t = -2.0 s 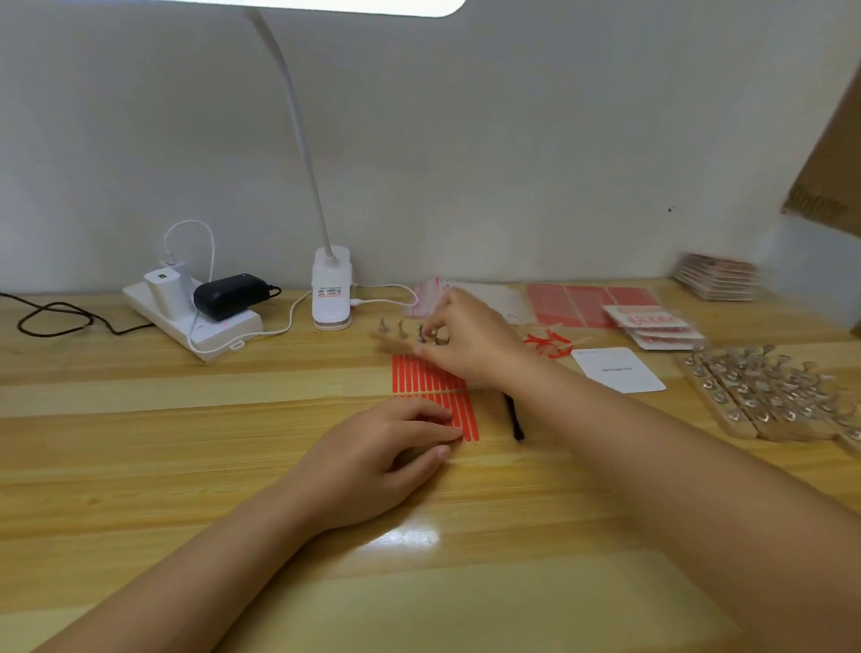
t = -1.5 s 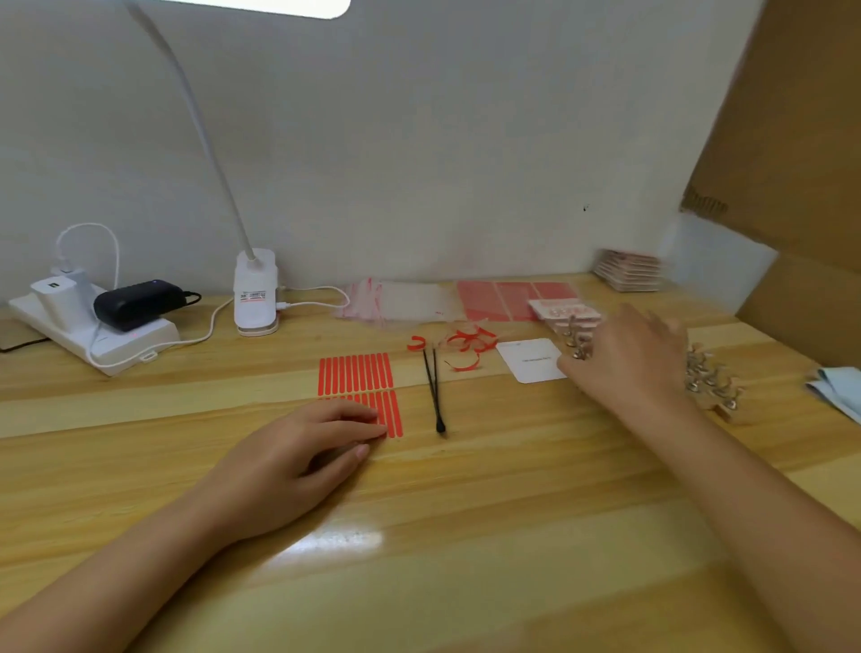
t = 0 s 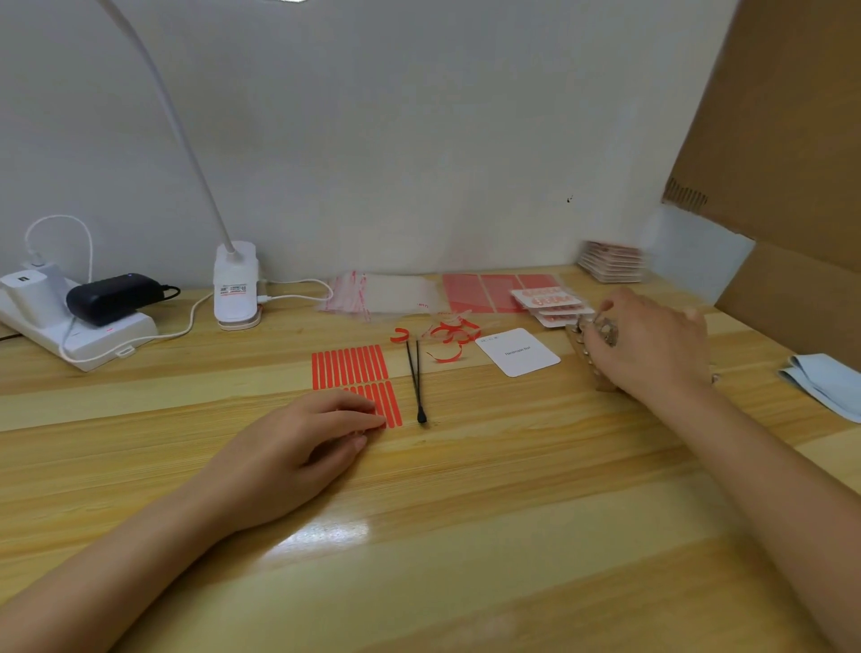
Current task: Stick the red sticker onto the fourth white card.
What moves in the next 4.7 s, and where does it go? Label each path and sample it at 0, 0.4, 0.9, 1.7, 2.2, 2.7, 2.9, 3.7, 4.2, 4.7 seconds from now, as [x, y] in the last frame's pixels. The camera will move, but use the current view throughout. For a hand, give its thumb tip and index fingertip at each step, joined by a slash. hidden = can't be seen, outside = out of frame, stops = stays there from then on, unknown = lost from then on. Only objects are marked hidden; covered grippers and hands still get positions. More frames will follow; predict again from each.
white Handmade Nail card: [518, 351] [518, 351] [518, 351] [427, 385] [353, 413] [341, 463] stops
black tweezers: [417, 382] [417, 382] [417, 382] [417, 382] [418, 384] [419, 385] [417, 376] [390, 367] [389, 387] [394, 378]
left hand: [364, 435]/[394, 415] [361, 436]/[393, 418] [361, 432]/[391, 414] [344, 401]/[362, 390] [303, 397]/[316, 398] [298, 429]/[312, 407] [290, 388]/[296, 384] [299, 397]/[310, 372] stops
right hand: [591, 311]/[604, 298] [607, 320]/[616, 306] [545, 299]/[538, 296] [452, 277]/[476, 308] [369, 336]/[386, 370] [413, 362]/[393, 366] [427, 355]/[423, 351] [320, 377]/[325, 368] [325, 393]/[321, 390] [331, 377]/[329, 381]

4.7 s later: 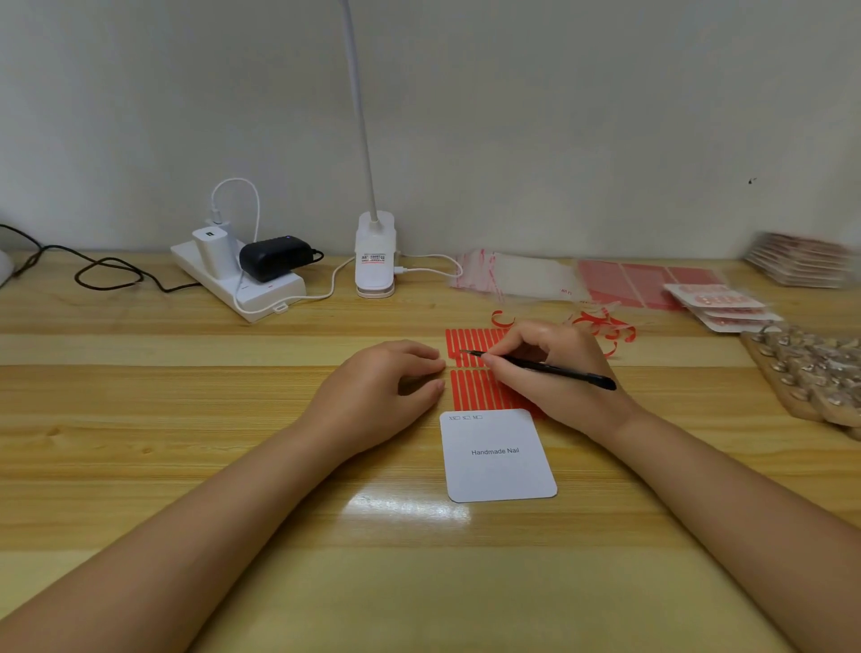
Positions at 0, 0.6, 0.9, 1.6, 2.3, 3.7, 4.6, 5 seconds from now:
black tweezers: [545, 368] [596, 322] [605, 321] [537, 377] [519, 416] [505, 362] [528, 363] [528, 363]
red adhesive strip: [453, 346] [504, 295] [505, 292] [451, 326] hidden [485, 370] [481, 423] [481, 428]
left hand: [442, 376]/[449, 353] [443, 374]/[452, 351] [440, 368]/[449, 343] [449, 316]/[457, 331] [416, 317]/[420, 320] [465, 365]/[460, 380] [457, 418]/[440, 436] [456, 423]/[444, 433]
right hand: [480, 357]/[479, 362] [534, 295]/[542, 301] [541, 293]/[550, 297] [477, 339]/[477, 340] [464, 360]/[471, 372] [492, 344]/[504, 386] [504, 402]/[512, 429] [504, 406]/[513, 431]

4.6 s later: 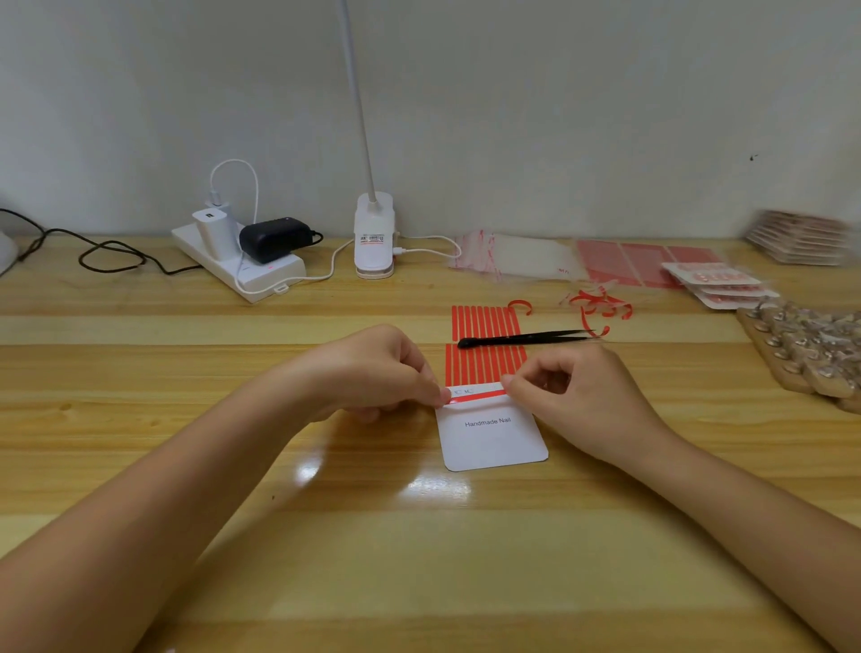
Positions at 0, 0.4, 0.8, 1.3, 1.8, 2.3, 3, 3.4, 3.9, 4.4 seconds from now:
red adhesive strip: [478, 396] [477, 401] [476, 402] [479, 403] [475, 403] [477, 403] [482, 404] [495, 402] [489, 402] [479, 393]
left hand: [454, 391]/[438, 408] [454, 396]/[442, 406] [451, 397]/[437, 404] [443, 396]/[430, 414] [495, 421]/[502, 386] [493, 423]/[497, 389] [491, 423]/[496, 388] [499, 424]/[494, 421] [488, 433]/[438, 436] [491, 404]/[427, 417]
right hand: [499, 376]/[507, 401] [500, 380]/[508, 403] [498, 381]/[512, 404] [497, 386]/[511, 406] [499, 387]/[513, 406] [503, 390]/[516, 408] [519, 388]/[558, 396] [508, 401]/[529, 426] [528, 388]/[543, 412] [501, 388]/[506, 370]

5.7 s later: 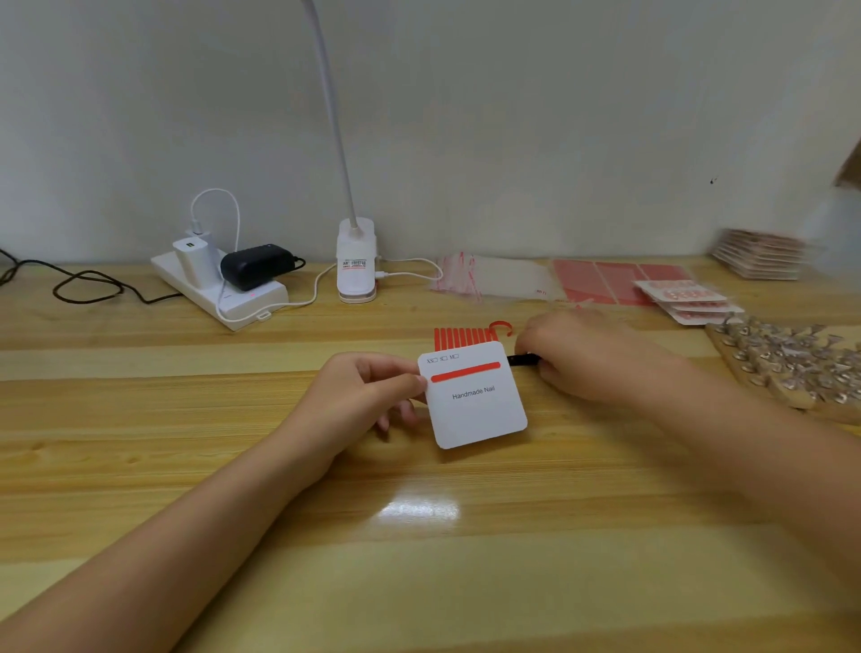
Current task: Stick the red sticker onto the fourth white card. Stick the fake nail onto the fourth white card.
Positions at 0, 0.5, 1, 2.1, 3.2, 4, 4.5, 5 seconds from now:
red adhesive strip: [465, 372] [436, 383] [441, 383] hidden [577, 312] hidden hidden hidden
left hand: [422, 380]/[442, 378] [433, 382]/[446, 388] [434, 383]/[450, 389] [433, 384]/[451, 389] [412, 368]/[437, 356] [326, 306]/[335, 316] [20, 299]/[4, 341] outside
right hand: [536, 343]/[515, 349] [426, 383]/[433, 386] [435, 382]/[442, 383] [442, 379]/[443, 384] [578, 304]/[573, 309] [317, 297]/[305, 328] [104, 340]/[122, 359] outside

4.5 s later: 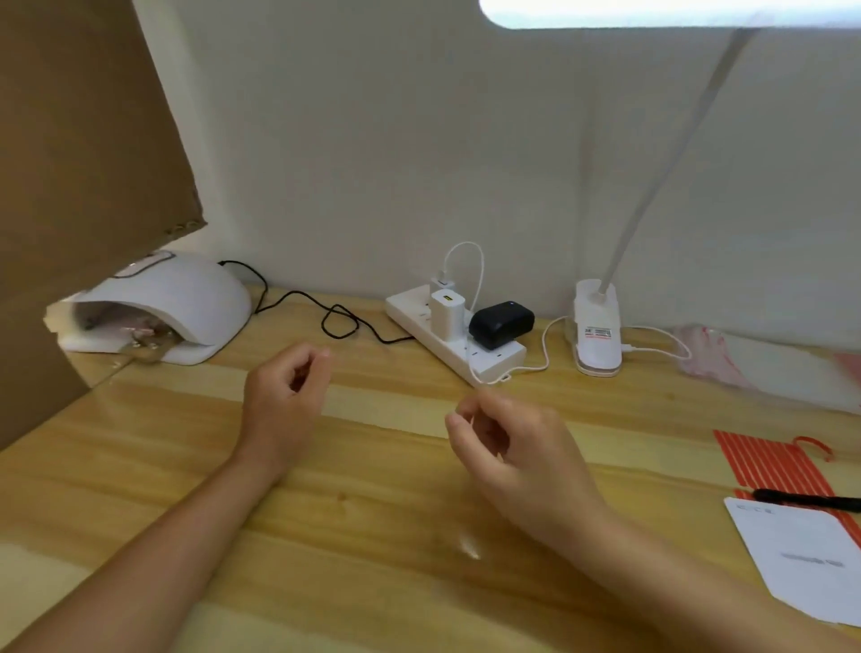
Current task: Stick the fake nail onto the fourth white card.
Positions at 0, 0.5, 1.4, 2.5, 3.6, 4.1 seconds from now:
wooden stand with pink nails: [143, 347] [143, 347] [144, 348] [209, 402] [321, 432] [531, 478]
wooden stand with pink nails: [161, 341] [161, 341] [163, 344] [247, 390] [338, 415] [539, 456]
metal peg with pink nail: hidden hidden hidden hidden [274, 376] [491, 410]
left hand: [333, 349]/[324, 391] [81, 345]/[94, 335] [167, 348]/[108, 322] [168, 393]/[164, 369] [273, 383]/[280, 375] [484, 412]/[498, 413]
right hand: [441, 419]/[451, 440] [144, 357]/[160, 342] [179, 354]/[176, 361] [213, 381]/[267, 347] [348, 443]/[357, 404] [564, 491]/[558, 445]

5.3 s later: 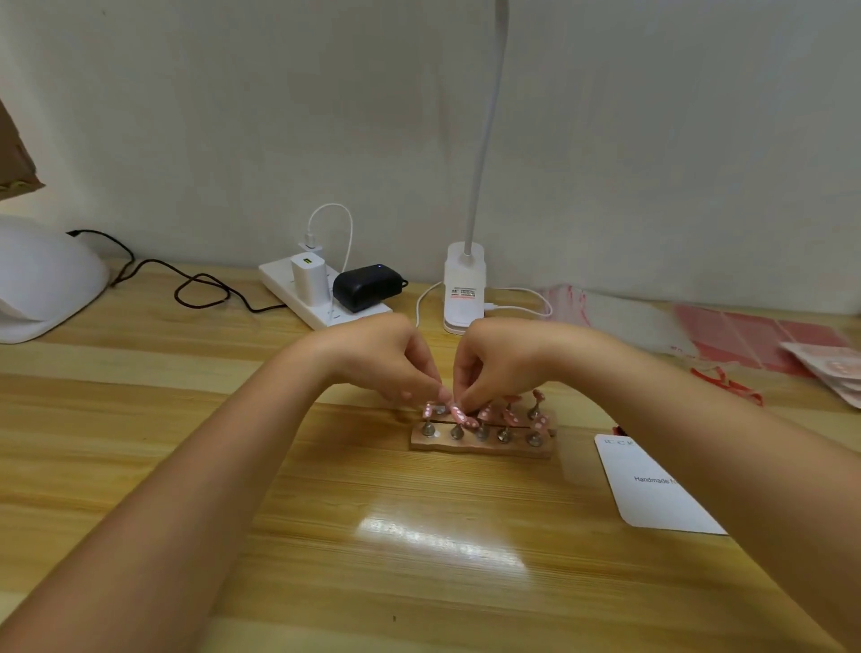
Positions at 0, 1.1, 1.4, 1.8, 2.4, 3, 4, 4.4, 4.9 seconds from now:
white Handmade Nail card: [654, 483] [654, 483] [654, 483] [654, 483] [654, 483] [654, 483] [617, 499] [604, 510] [593, 495]
wooden stand with pink nails: [482, 439] [482, 439] [482, 439] [482, 439] [482, 439] [483, 440] [573, 442] [578, 407] [662, 419]
metal peg with pink nail: [443, 394] [473, 319] [474, 328] [468, 389] [464, 396] [466, 398] hidden hidden hidden
metal peg with pink nail: [468, 408] [488, 321] [499, 328] [482, 386] [485, 396] [487, 398] hidden hidden hidden
left hand: [456, 392]/[451, 394] [496, 337]/[496, 331] [484, 348]/[481, 339] [476, 409]/[474, 400] [466, 395]/[474, 389] [436, 451]/[437, 383] [559, 464]/[519, 461] [557, 433]/[525, 426] [686, 463]/[627, 453]
right hand: [445, 407]/[455, 405] [479, 309]/[472, 318] [490, 326]/[491, 323] [471, 393]/[479, 390] [473, 400]/[476, 394] [565, 386]/[536, 358] [665, 462]/[652, 479] [635, 486]/[617, 490] [650, 407]/[639, 439]

